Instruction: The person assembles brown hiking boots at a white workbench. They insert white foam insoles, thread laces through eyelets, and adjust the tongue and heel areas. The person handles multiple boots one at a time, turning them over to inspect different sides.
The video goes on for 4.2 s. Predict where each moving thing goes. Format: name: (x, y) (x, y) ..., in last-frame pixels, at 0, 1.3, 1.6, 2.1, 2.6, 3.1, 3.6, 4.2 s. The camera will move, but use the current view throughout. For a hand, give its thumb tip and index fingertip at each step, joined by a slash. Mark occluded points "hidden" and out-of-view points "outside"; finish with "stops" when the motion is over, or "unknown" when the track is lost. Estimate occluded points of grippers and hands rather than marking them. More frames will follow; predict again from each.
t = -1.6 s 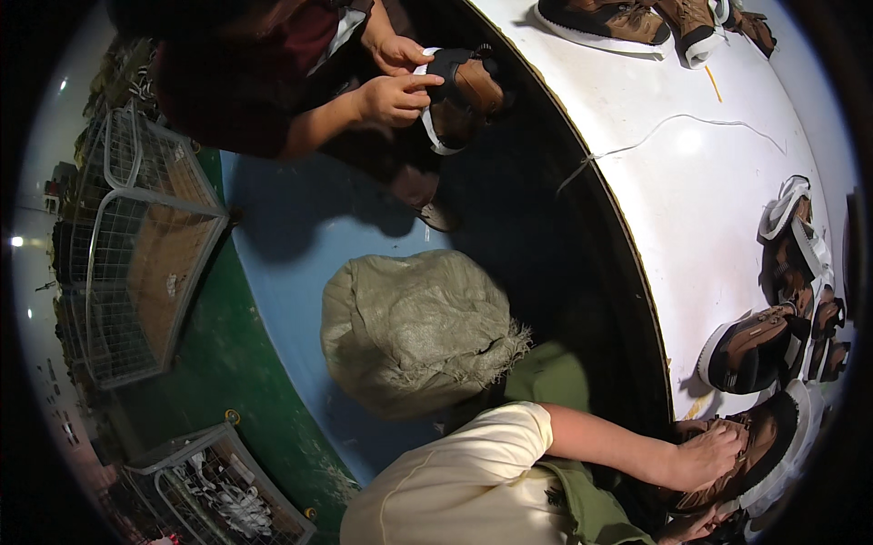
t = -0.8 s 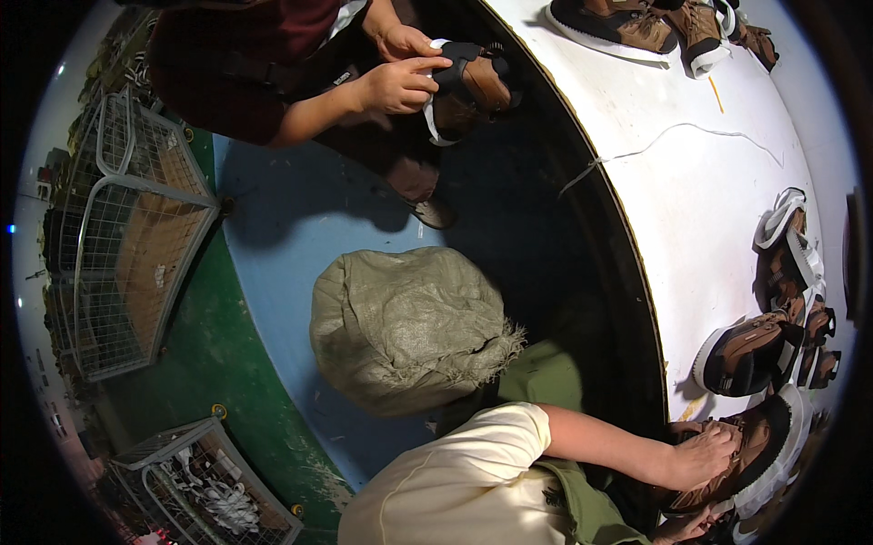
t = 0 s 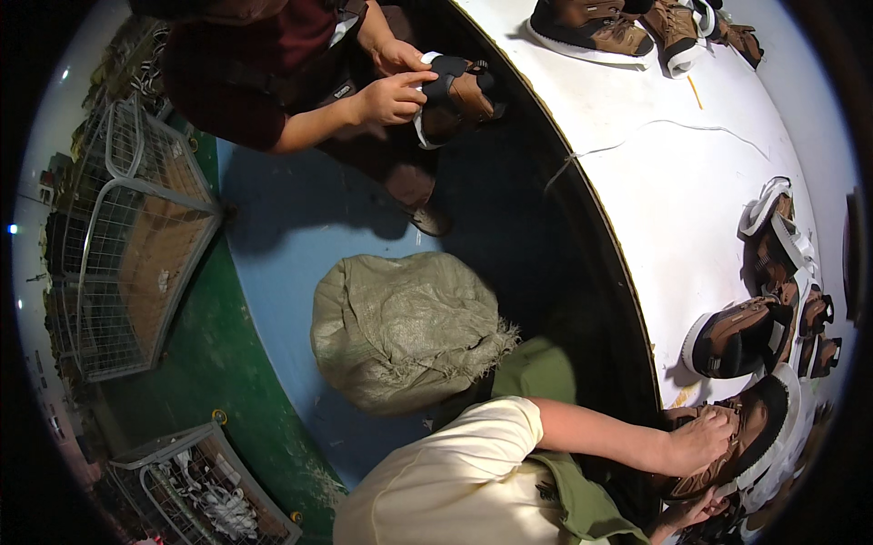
brown hiking boot: (737, 436) (728, 426) (728, 425) (724, 425) (723, 428) (716, 416) stops
small metal thread snips: hidden (695, 477) (693, 480) (719, 493) (741, 443) (734, 425) (734, 429) (722, 423)
left hand: (704, 463)/(711, 450) (704, 440)/(705, 435) (703, 437)/(702, 435) (710, 426)/(711, 421) (705, 421)/(715, 404) (715, 403)/(718, 391) (713, 405)/(718, 403) (719, 401)/(721, 396)
right hand: (712, 492)/(721, 487) (707, 463)/(713, 458) (704, 466)/(714, 460) (719, 500)/(734, 475) (738, 450)/(742, 432) (729, 431)/(738, 416) (729, 433)/(740, 423) (718, 435)/(723, 429)

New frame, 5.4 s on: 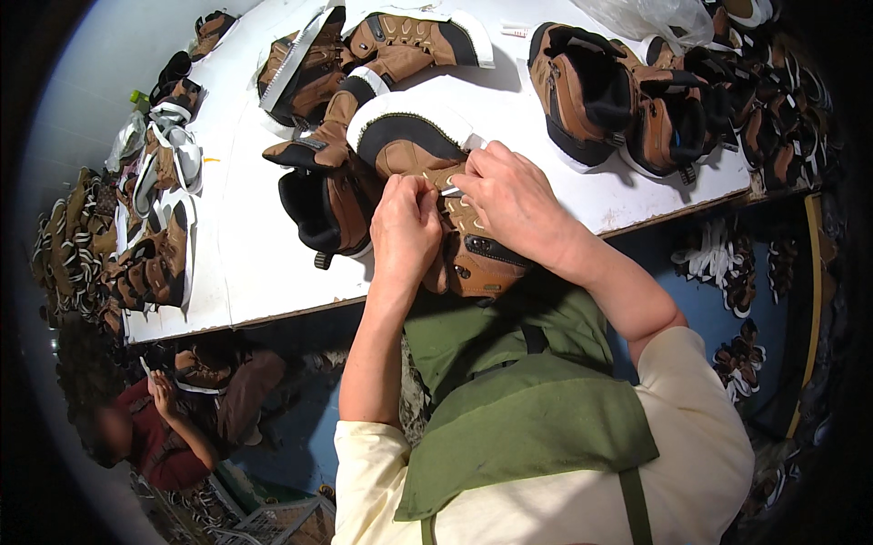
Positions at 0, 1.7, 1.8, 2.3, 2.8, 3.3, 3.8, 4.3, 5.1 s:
brown hiking boot: (450, 202) (471, 178) (482, 176) (506, 179) (527, 178) (527, 174) (521, 168) (522, 156) (503, 129)
small metal thread snips: (456, 192) (566, 197) (578, 198) (599, 205) (615, 194) (623, 193) (636, 186) (630, 168) hidden
left hand: (429, 193)/(424, 193) (480, 285)/(466, 232) (491, 284)/(472, 226) unknown
right hand: (472, 190)/(469, 189) (532, 220)/(522, 197) (542, 216)/(534, 199) (569, 218)/(564, 213) (591, 199)/(576, 203) (593, 211)/(581, 203) (595, 193)/(579, 171) (586, 165)/(573, 147) (602, 111)/(572, 108)

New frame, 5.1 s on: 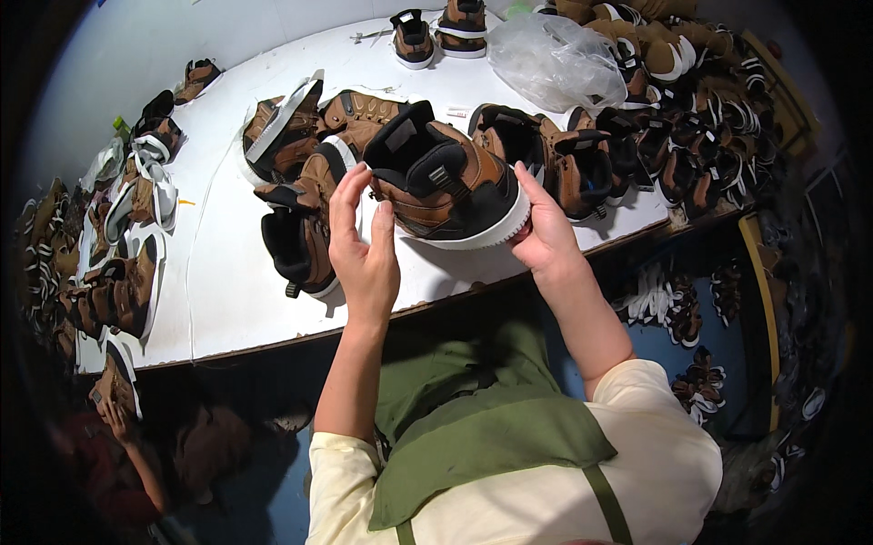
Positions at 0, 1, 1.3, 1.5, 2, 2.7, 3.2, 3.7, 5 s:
brown hiking boot: (443, 180) (460, 162) (466, 162) (467, 165) (466, 168) (473, 171) (428, 187) (415, 198) (413, 208)
small metal thread snips: hidden hidden hidden hidden hidden hidden (519, 203) (499, 214) (514, 180)
left hand: (385, 204)/(371, 174) (431, 232)/(430, 211) (443, 242)/(448, 231) (442, 226)/(454, 223) (464, 216)/(465, 219) (450, 220)/(456, 216) (399, 252)/(417, 229) (386, 269)/(406, 238) (378, 208)/(397, 202)
right hand: (518, 165)/(496, 166) (538, 176)/(536, 191) (543, 181)/(541, 194) (543, 186)/(540, 196) (545, 196)/(542, 202) (543, 189)/(537, 200) (488, 200)/(494, 212) (460, 224)/(462, 232) (506, 192)/(516, 163)

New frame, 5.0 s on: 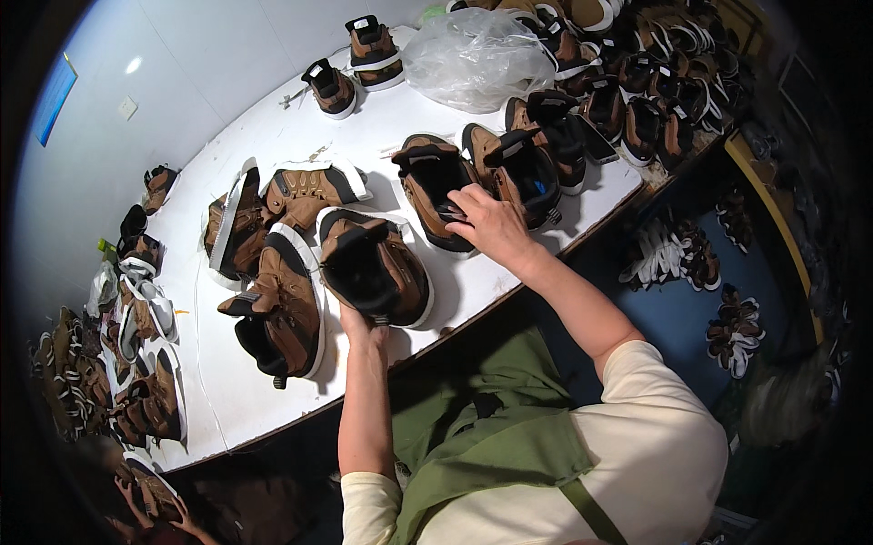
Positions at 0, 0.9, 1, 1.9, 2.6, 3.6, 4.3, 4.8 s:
brown hiking boot: (374, 266) (396, 253) (392, 254) (373, 260) (358, 296) (363, 286) (378, 258) (385, 256)
brown hiking boot: (438, 187) (446, 204) (446, 206) (451, 213) (426, 229) (426, 229) (446, 204) (447, 203)
small metal thread snips: (456, 213) hidden hidden hidden (428, 284) (440, 292) (499, 220) (437, 266)
left hand: (340, 277)/(358, 263) (378, 297)/(370, 274) (382, 306)/(370, 279) (430, 299)/(410, 291) (362, 365)/(353, 369) (371, 376)/(357, 376) (425, 298)/(400, 290) (299, 342)/(272, 334)
right hand: (451, 227)/(452, 194) (491, 223)/(485, 201) (493, 222)/(487, 202) (506, 205)/(501, 186) (401, 299)/(412, 299) (407, 313)/(412, 305) (488, 227)/(487, 199) (390, 319)/(387, 320)

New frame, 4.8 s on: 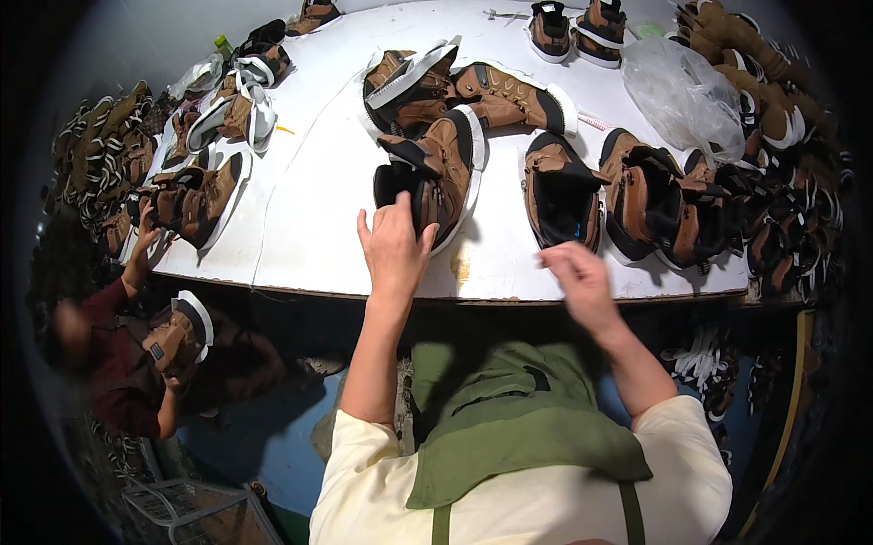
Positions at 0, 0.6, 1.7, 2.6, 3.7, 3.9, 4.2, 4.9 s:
brown hiking boot: (430, 177) (443, 203) (436, 248) (427, 261) (433, 269) stops
small metal thread snips: (609, 238) (519, 241) (511, 262) (484, 268) (442, 231) (442, 229) (432, 234) (426, 236)
left hand: (428, 225)/(407, 201) (440, 300)/(427, 292) (403, 318)/(393, 319) (428, 265)/(422, 263) (421, 249)/(413, 245) (421, 242)/(415, 241) (418, 241)/(414, 241) (414, 238)/(411, 240)
right hand: (552, 257)/(541, 256) (476, 242)/(471, 234) (474, 273)/(468, 253) (452, 284)/(448, 265) (447, 239)/(443, 221) (445, 238)/(443, 221) (446, 241)/(442, 228) (444, 239)/(442, 235)

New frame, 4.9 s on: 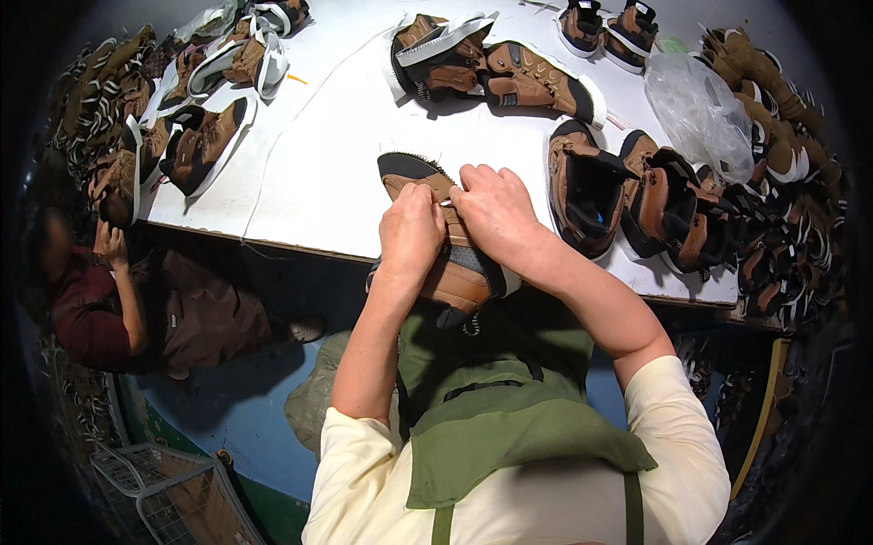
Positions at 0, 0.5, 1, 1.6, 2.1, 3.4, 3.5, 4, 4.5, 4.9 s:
brown hiking boot: (447, 241) (448, 241) (449, 241) (449, 239) (438, 235) (476, 177) (477, 171) (482, 160) (476, 168) (473, 183)
small metal thread snips: (447, 202) (444, 202) (445, 202) (443, 196) (501, 225) (564, 209) (565, 210) (566, 208) (562, 207) (556, 209)
left hand: (432, 203)/(428, 204) (434, 202)/(428, 202) (433, 200)/(428, 200) (421, 192)/(419, 190) (363, 326)/(366, 328) (463, 269)/(456, 229) (467, 275)/(458, 230) (482, 290)/(466, 253) (473, 295)/(458, 267) (468, 285)/(457, 246)
right hand: (467, 207)/(464, 203) (463, 206)/(464, 206) (461, 204)/(463, 206) (467, 202)/(465, 196) (471, 245)/(476, 230) (528, 209)/(527, 216) (533, 209)/(526, 212) (538, 195)/(526, 191) (532, 197)/(520, 186) (532, 193)/(513, 194)

